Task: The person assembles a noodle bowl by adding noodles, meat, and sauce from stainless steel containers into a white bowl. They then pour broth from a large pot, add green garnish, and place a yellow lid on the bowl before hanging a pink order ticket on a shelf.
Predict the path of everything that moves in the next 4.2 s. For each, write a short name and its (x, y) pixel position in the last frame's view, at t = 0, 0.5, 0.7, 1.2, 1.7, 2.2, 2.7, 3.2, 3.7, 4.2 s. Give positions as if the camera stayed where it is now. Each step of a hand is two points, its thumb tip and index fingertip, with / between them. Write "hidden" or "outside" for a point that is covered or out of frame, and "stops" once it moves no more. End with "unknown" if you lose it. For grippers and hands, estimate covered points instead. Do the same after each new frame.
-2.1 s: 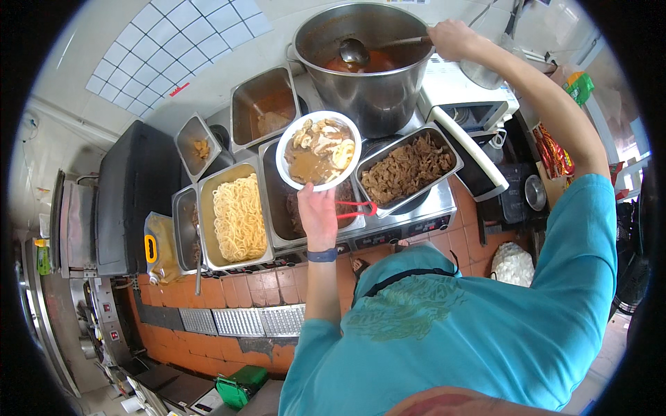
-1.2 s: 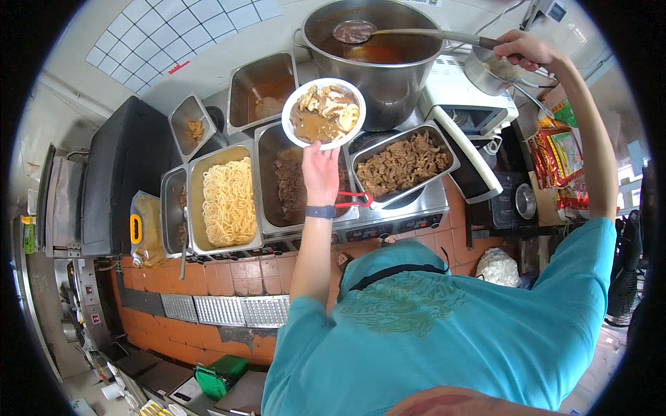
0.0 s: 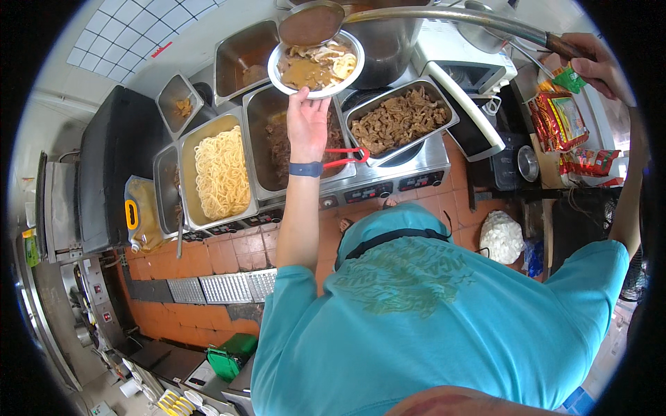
long metal ladle: (442, 12) (438, 7) (437, 5) (437, 2) outside outside outside outside (454, 18) (452, 19)
right hand: (570, 64)/(566, 45) (564, 56)/(554, 29) (565, 53)/(554, 26) (568, 58)/(557, 28) (571, 60)/(562, 31) (473, 2)/outside (459, 3)/(466, 5) (548, 13)/(544, 12) (576, 87)/(577, 63) (576, 95)/(578, 74)

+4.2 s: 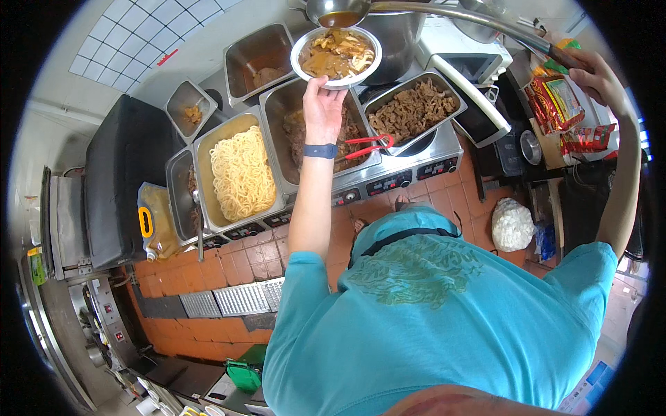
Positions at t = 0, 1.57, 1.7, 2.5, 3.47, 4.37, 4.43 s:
white noodle bowl: (336, 56) (331, 358) (336, 377) outside outside (451, 414) (450, 414)
left hand: (323, 78)/(323, 67) (346, 344)/(324, 336) (353, 366)/(336, 359) (387, 412)/(377, 411) outside (468, 404)/(454, 403) (467, 403)/(454, 402)

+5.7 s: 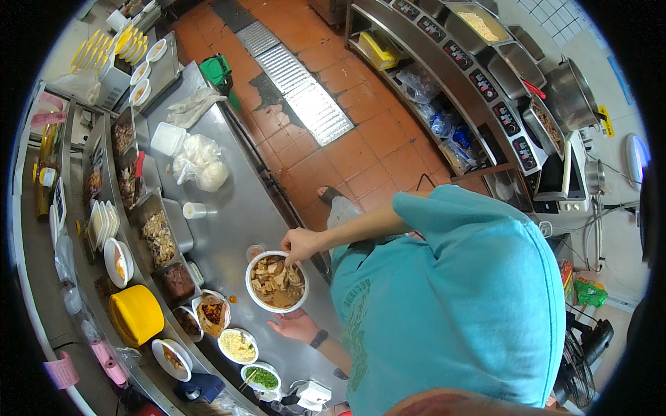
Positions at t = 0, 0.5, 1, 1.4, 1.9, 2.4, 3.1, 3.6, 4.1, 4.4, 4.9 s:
white noodle bowl: (277, 282) (277, 285) (284, 288) (287, 292) (284, 308) stops
pair of wooden chopsticks: (249, 380) (249, 380) (249, 380) (249, 380) (249, 380) (251, 374) (268, 394) (264, 385) (274, 327) (267, 307) (266, 297)
left hand: (268, 321)/(271, 302) (277, 322)/(275, 305) (302, 312)/(305, 303) (306, 311)/(307, 302) (298, 331)/(300, 325) (245, 372)/(255, 377) (271, 392)/(271, 390) (267, 359)/(266, 359) (277, 312)/(271, 313) (301, 334)/(299, 333) (310, 311)/(307, 311)
right hand: (289, 266)/(295, 258) (290, 255)/(294, 251) (295, 257)/(298, 254) (299, 261)/(299, 258) (295, 274)/(298, 274) (295, 258)/(301, 259) (283, 272)/(287, 275) (281, 323)/(267, 322) (272, 297)/(268, 298) (264, 284)/(263, 282) (261, 282)/(263, 279)

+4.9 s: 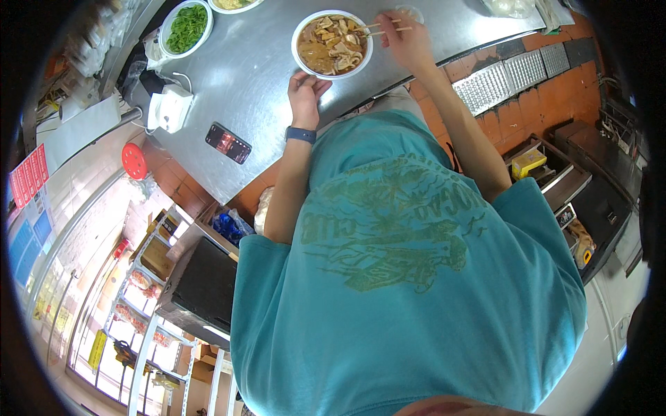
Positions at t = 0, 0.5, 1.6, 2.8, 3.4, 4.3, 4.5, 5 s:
pair of wooden chopsticks: (381, 28) (378, 30) (387, 49) (335, 5) (366, 26) (367, 12) (367, 25) (354, 14)
right hand: (381, 20)/(379, 22) (375, 17)/(377, 18) (382, 45)/(380, 45) outside (364, 17)/(365, 17) outside/(369, 5) (370, 13)/(365, 17) outside

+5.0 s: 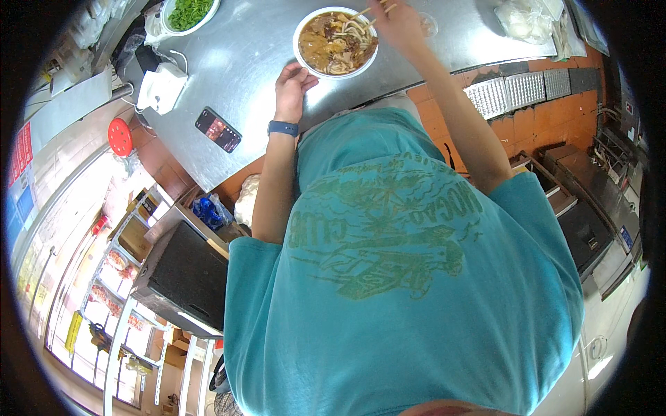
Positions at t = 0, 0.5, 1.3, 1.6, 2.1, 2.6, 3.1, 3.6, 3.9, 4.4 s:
pair of wooden chopsticks: (371, 15) (380, 17) (362, 62) (373, 47) (371, 46) (377, 35) (386, 26) (390, 21) (387, 32) (338, 20)
right hand: outside (392, 1)/(385, 5) (354, 61)/(355, 56) (371, 43)/(367, 38) (371, 38)/(368, 37) (376, 21)/(370, 29) (398, 14)/(392, 19) (401, 6)/(393, 14) (377, 17)/(377, 25) (329, 8)/(334, 5)

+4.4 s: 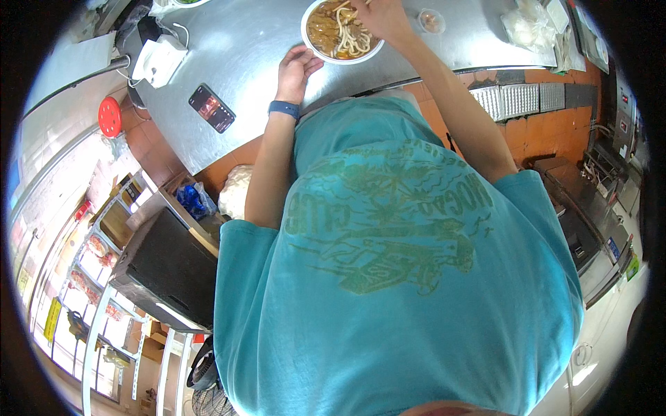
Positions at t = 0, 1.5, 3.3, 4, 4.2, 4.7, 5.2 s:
pair of wooden chopsticks: (350, 6) (387, 1) (377, 34) (391, 33) (392, 34) (399, 25) (411, 23)
left hand: (308, 52)/(310, 47) (308, 50)/(311, 47) (308, 51)/(311, 48) (308, 50)/(311, 47) (309, 50)/(311, 47) (307, 51)/(311, 48) (334, 69)/(334, 61)
right hand: outside outside (372, 28)/(369, 25) (402, 19)/(391, 25) (406, 21)/(394, 27) (407, 12)/(398, 16) (422, 11)/(411, 18)

